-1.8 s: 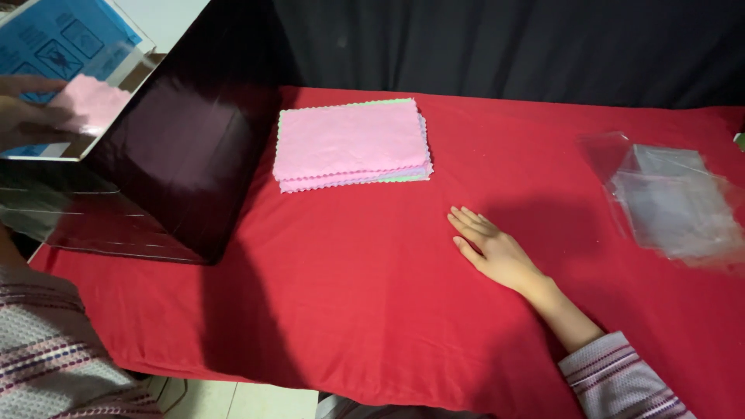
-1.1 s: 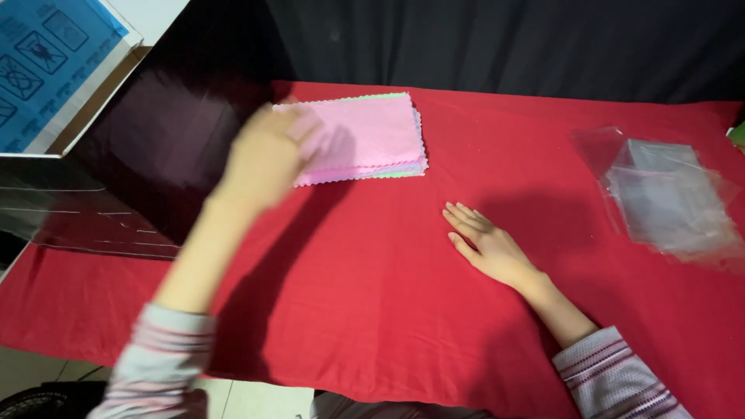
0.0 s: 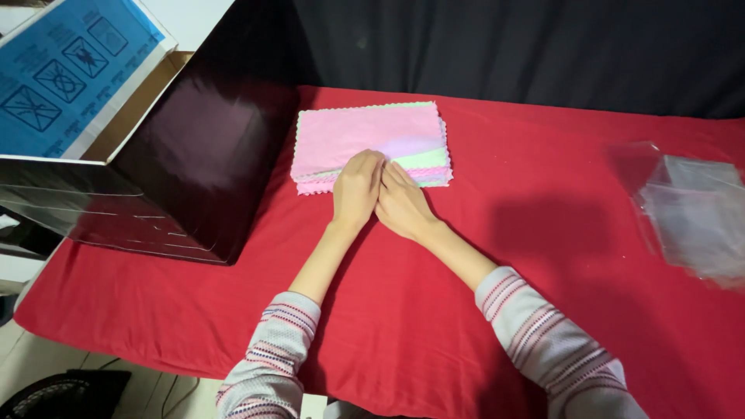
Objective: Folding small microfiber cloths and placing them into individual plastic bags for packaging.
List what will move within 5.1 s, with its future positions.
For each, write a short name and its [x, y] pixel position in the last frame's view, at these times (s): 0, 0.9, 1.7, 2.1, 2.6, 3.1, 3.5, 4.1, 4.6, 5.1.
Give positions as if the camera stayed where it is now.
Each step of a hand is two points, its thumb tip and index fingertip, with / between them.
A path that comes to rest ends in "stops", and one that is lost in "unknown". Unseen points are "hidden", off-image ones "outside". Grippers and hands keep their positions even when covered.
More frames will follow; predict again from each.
pink and lilac microfiber cloth: [367, 136] [370, 137] [368, 135] [370, 133] [374, 114] [429, 141] [474, 212] [469, 245] [464, 246] [460, 242]
left hand: [379, 164]/[383, 157] [354, 172]/[354, 164] [370, 162]/[368, 168] [306, 127]/[325, 121] [335, 88]/[354, 81] [379, 113]/[395, 103] [419, 203]/[429, 188] [411, 259]/[402, 233] [370, 261]/[367, 241] [393, 201]/[384, 183]
right hand: [374, 194]/[369, 173] [357, 167]/[373, 177] [372, 151]/[381, 166] [386, 155]/[392, 165] [370, 161]/[366, 141] [490, 163]/[464, 154] [580, 187]/[535, 184] [539, 211]/[525, 213] [547, 243]/[564, 209] [491, 297]/[476, 273]

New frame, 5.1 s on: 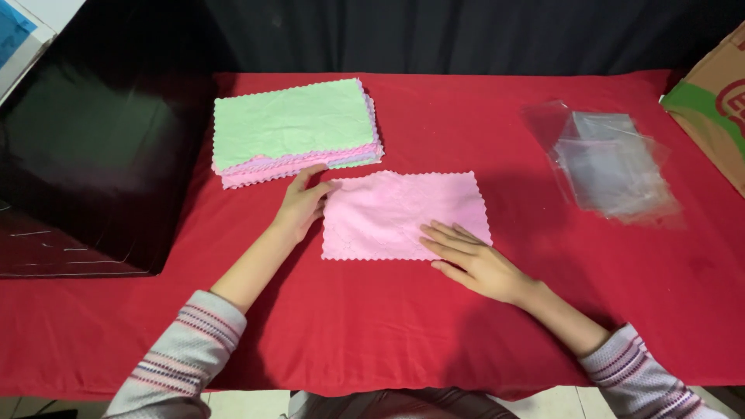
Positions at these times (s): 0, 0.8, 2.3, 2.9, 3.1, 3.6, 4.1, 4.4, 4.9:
left hand: [332, 184]/[322, 168] [346, 242]/[326, 199] [394, 219]/[384, 187] [351, 228]/[336, 199] [357, 230]/[348, 198] [396, 209]/[382, 181] [353, 225]/[339, 194] [389, 256]/[382, 220] [350, 274]/[338, 236]
right hand: [435, 265]/[418, 244] [441, 258]/[431, 245] [394, 229]/[394, 193] [448, 218]/[461, 190] [438, 221]/[446, 188] [400, 214]/[399, 185] [446, 221]/[451, 192] [395, 260]/[391, 222] [457, 251]/[466, 217]

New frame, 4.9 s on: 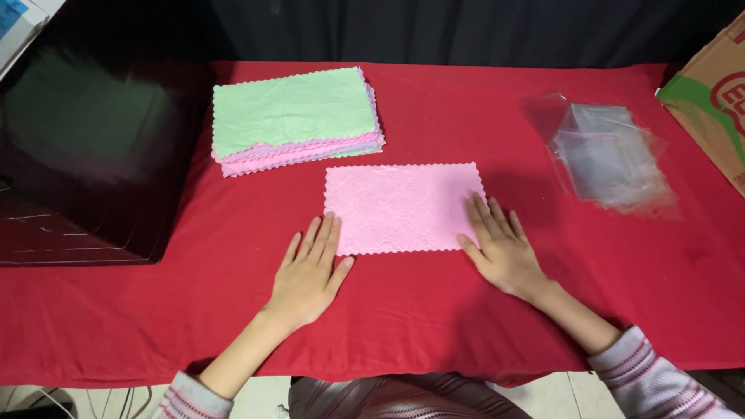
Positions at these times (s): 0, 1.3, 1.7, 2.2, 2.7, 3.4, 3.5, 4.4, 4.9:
pink and lilac microfiber cloth: [405, 208] [409, 207] [409, 203] [426, 250] [406, 252] [404, 210] stops
left hand: [351, 261]/[339, 223] [328, 257]/[333, 249] [326, 245]/[328, 242] [306, 248]/[316, 244] [311, 202]/[320, 194] [323, 170]/[329, 163] [323, 172]/[329, 164] [399, 201]/[383, 176] [348, 212]/[332, 183]
right hand: [458, 239]/[466, 206] [499, 247]/[492, 236] [500, 235]/[499, 231] [563, 238]/[552, 234] [511, 206]/[507, 199] [478, 167]/[476, 166] [476, 168]/[475, 165] [396, 205]/[397, 174] [453, 195]/[470, 169]

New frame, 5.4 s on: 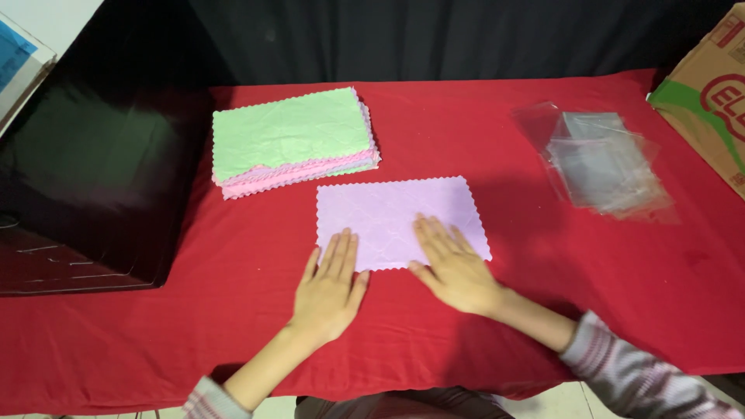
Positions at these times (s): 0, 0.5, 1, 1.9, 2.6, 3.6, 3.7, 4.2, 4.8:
pink and lilac microfiber cloth: [400, 222] [400, 222] [400, 222] [403, 220] [402, 220] [425, 222] stops
left hand: [366, 275]/[356, 240] [314, 270]/[320, 248] [328, 194]/[325, 187] [328, 191]/[332, 179] [325, 180]/[330, 170] [398, 172]/[403, 162] [403, 173]/[406, 164] [412, 172]/[410, 167] [404, 172]/[407, 161]
right hand: [413, 266]/[414, 226] [457, 263]/[466, 228] [325, 318]/[322, 278] [322, 301]/[323, 265] [323, 301]/[324, 265] [404, 289]/[407, 255] [408, 288]/[410, 255] [414, 287]/[416, 256] [418, 284]/[419, 258]

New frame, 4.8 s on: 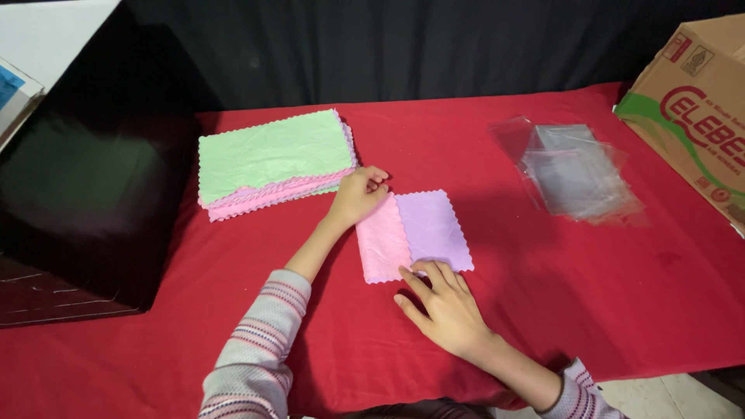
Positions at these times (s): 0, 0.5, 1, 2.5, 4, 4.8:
left hand: [386, 187]/[388, 177] [378, 247]/[367, 201] [372, 276]/[366, 228] [345, 236]/[350, 208] [421, 192]/[426, 186] [433, 193]/[439, 187]
right hand: [400, 297]/[401, 270] [400, 295]/[402, 268] [413, 282]/[410, 249] [378, 276]/[355, 250] [465, 261]/[480, 264] [453, 267]/[468, 267]

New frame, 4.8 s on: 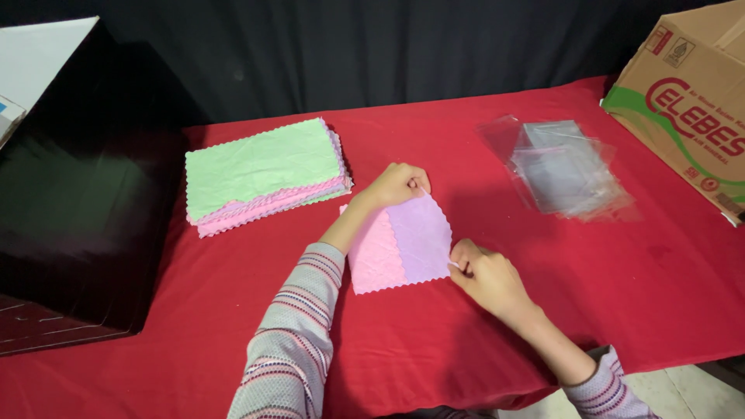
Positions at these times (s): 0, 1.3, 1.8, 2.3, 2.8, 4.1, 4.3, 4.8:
pink and lilac microfiber cloth: [399, 242] [371, 240] stops
left hand: [423, 197]/[429, 190] [356, 204]/[362, 191] [351, 208]/[360, 191] [350, 210]/[359, 192] [350, 210]/[358, 197] [393, 323]/[396, 276] stops
right hand: [445, 271]/[460, 270] [366, 280]/[361, 275] [365, 284]/[362, 279] [365, 285]/[362, 281] [363, 290]/[359, 285] [391, 216]/[369, 195] [388, 253]/[350, 247] [375, 205]/[345, 197]

